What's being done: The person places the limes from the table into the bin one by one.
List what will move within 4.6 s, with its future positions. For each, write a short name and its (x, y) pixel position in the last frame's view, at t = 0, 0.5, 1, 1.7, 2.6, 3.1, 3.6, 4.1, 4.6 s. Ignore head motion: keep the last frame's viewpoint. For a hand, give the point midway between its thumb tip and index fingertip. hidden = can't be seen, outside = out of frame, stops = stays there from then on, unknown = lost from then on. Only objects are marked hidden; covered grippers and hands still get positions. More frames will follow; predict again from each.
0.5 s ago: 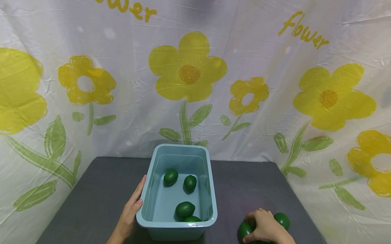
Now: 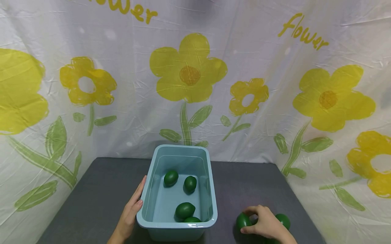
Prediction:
green lime: (245, 222) (242, 200) (241, 186) (230, 170) (208, 166) (167, 200) stops
right hand: (237, 220) (239, 193) (240, 180) (230, 167) (209, 162) (205, 165) (212, 169) (229, 173) (245, 181)

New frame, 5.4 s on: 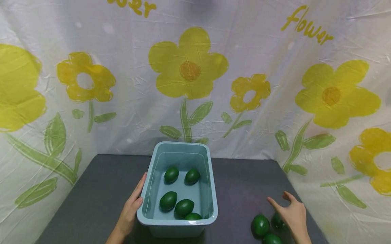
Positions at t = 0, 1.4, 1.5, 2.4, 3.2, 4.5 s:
green lime: (280, 220) (280, 215) (279, 212) (273, 193) (257, 183) (227, 164)
right hand: (272, 194) (273, 214) (274, 211) (270, 188) (255, 178) (225, 160)

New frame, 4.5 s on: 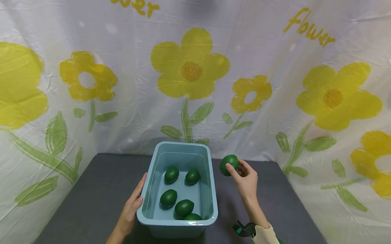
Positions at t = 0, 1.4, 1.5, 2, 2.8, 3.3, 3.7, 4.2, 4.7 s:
green lime: (229, 165) (172, 184) stops
right hand: (226, 161) (205, 162) (208, 162) (231, 165) (259, 187) (265, 204) (260, 215) (255, 224) (254, 219)

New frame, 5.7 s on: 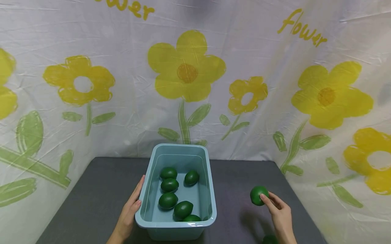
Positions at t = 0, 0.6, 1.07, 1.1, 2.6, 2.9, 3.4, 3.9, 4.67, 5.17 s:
green lime: (259, 196) (253, 188) (241, 181) (240, 180) (204, 171) (184, 195) stops
right hand: (260, 190) (252, 181) (241, 176) (240, 175) (204, 162) (203, 164) (211, 166) (230, 174) (263, 192) (263, 226)

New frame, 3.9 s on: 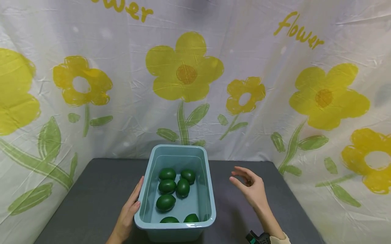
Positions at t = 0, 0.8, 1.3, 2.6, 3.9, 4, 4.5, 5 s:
green lime: (273, 240) (273, 240) (273, 240) hidden (250, 180) (247, 177) (236, 168) (226, 161)
right hand: (229, 172) (262, 190) (262, 225) unknown

